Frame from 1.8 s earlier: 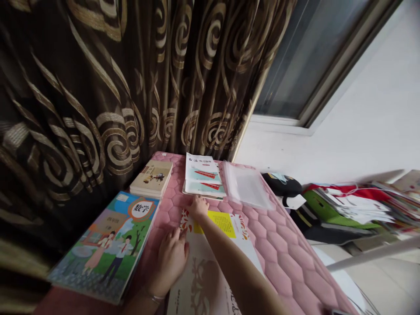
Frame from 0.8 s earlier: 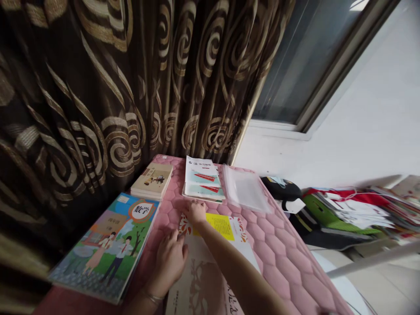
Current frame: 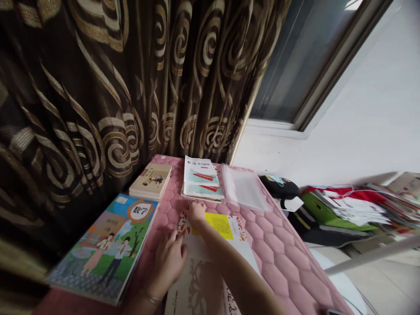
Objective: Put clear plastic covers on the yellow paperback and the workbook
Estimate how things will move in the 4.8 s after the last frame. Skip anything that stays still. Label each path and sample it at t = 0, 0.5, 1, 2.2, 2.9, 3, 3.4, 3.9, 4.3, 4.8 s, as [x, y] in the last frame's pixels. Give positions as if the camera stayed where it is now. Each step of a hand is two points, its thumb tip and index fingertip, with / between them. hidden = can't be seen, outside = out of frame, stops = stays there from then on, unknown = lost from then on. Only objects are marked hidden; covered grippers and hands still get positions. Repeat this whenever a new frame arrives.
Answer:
left hand: [182, 244]/[184, 236] [181, 244]/[184, 237] [182, 241]/[184, 233] [251, 257]/[244, 243] [251, 258]/[244, 243] [251, 258]/[245, 243] [252, 258]/[246, 247] stops
right hand: [182, 208]/[187, 208] [180, 212]/[185, 212] [197, 227]/[196, 221] [244, 230]/[247, 227] [242, 234]/[251, 232] [241, 230]/[250, 227] [239, 217]/[246, 217] unknown

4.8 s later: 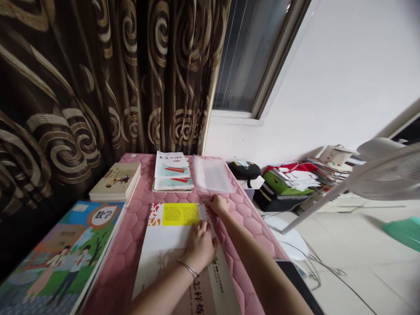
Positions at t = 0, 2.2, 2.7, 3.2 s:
left hand: [215, 238]/[212, 228] [174, 204]/[171, 199] [174, 203]/[172, 199] [153, 212]/[151, 208]

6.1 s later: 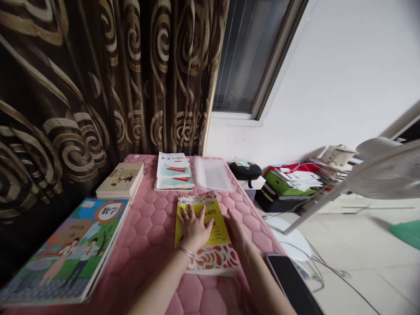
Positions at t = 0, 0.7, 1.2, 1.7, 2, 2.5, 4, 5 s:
yellow paperback book: [203, 234] [197, 232] [186, 231] [187, 230] [188, 234] [187, 231] [184, 227] [184, 231]
left hand: [212, 220]/[203, 205] [173, 217]/[176, 206] [185, 219]/[189, 207] [181, 202]/[178, 193] [176, 208]/[172, 197] [183, 213]/[181, 200] [176, 249]/[180, 230] [183, 206]/[183, 196]
right hand: [221, 208]/[208, 215] [217, 218]/[213, 207] [206, 217]/[203, 207] [206, 217]/[203, 206] [206, 218]/[201, 207] [202, 215]/[199, 207] [183, 247]/[184, 228] [194, 242]/[193, 226]

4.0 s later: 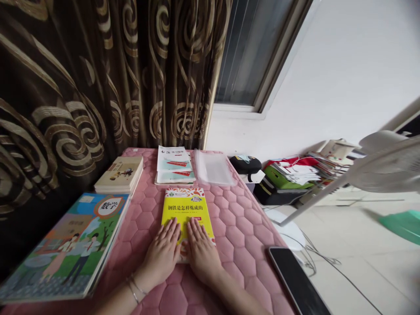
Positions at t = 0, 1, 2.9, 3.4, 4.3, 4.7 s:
yellow paperback book: [186, 221] [186, 226] hidden [188, 224] [192, 196] [186, 228]
left hand: [177, 243]/[181, 225] [183, 201]/[183, 190] unknown
right hand: [185, 241]/[185, 223] [196, 237]/[195, 220] unknown

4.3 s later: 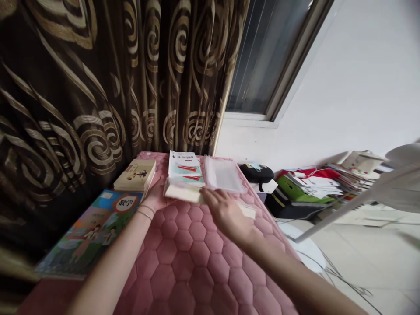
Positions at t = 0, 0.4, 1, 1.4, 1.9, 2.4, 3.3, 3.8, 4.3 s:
yellow paperback book: [203, 198] [196, 228] [201, 229] stops
left hand: [170, 175]/[179, 184] [174, 211]/[175, 205] [178, 246]/[185, 229] [163, 254]/[177, 239] [166, 256]/[175, 240] [171, 226]/[169, 230] [173, 215]/[167, 201] [174, 210]/[170, 205] [172, 207]/[169, 212]
right hand: [211, 203]/[199, 192] [197, 250]/[185, 239] [206, 263]/[197, 251] [233, 261]/[224, 247] [233, 261]/[225, 252] [229, 225]/[229, 220] [221, 214]/[224, 207] [223, 209]/[225, 211] [224, 207]/[226, 213]

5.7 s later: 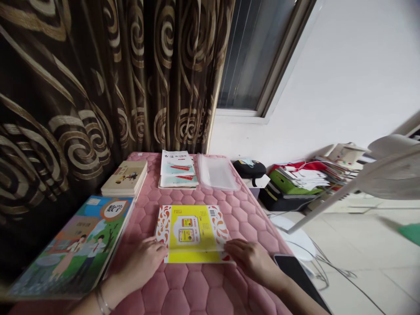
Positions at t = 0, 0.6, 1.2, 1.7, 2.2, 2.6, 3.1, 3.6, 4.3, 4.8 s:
yellow paperback book: [193, 233] [196, 234] [193, 236] [191, 234] [191, 239] [192, 246] [191, 246] [193, 249] [195, 242] [193, 243]
translucent adhesive backing strip: [195, 248] [187, 175] [182, 181] stops
left hand: [161, 253]/[170, 257] [190, 223]/[192, 220] [194, 259]/[195, 246] [186, 258]/[192, 243] [188, 269]/[194, 253] [185, 283]/[189, 260] [183, 276]/[190, 263] [158, 219]/[159, 217] [163, 208]/[162, 212] [166, 186]/[166, 188]

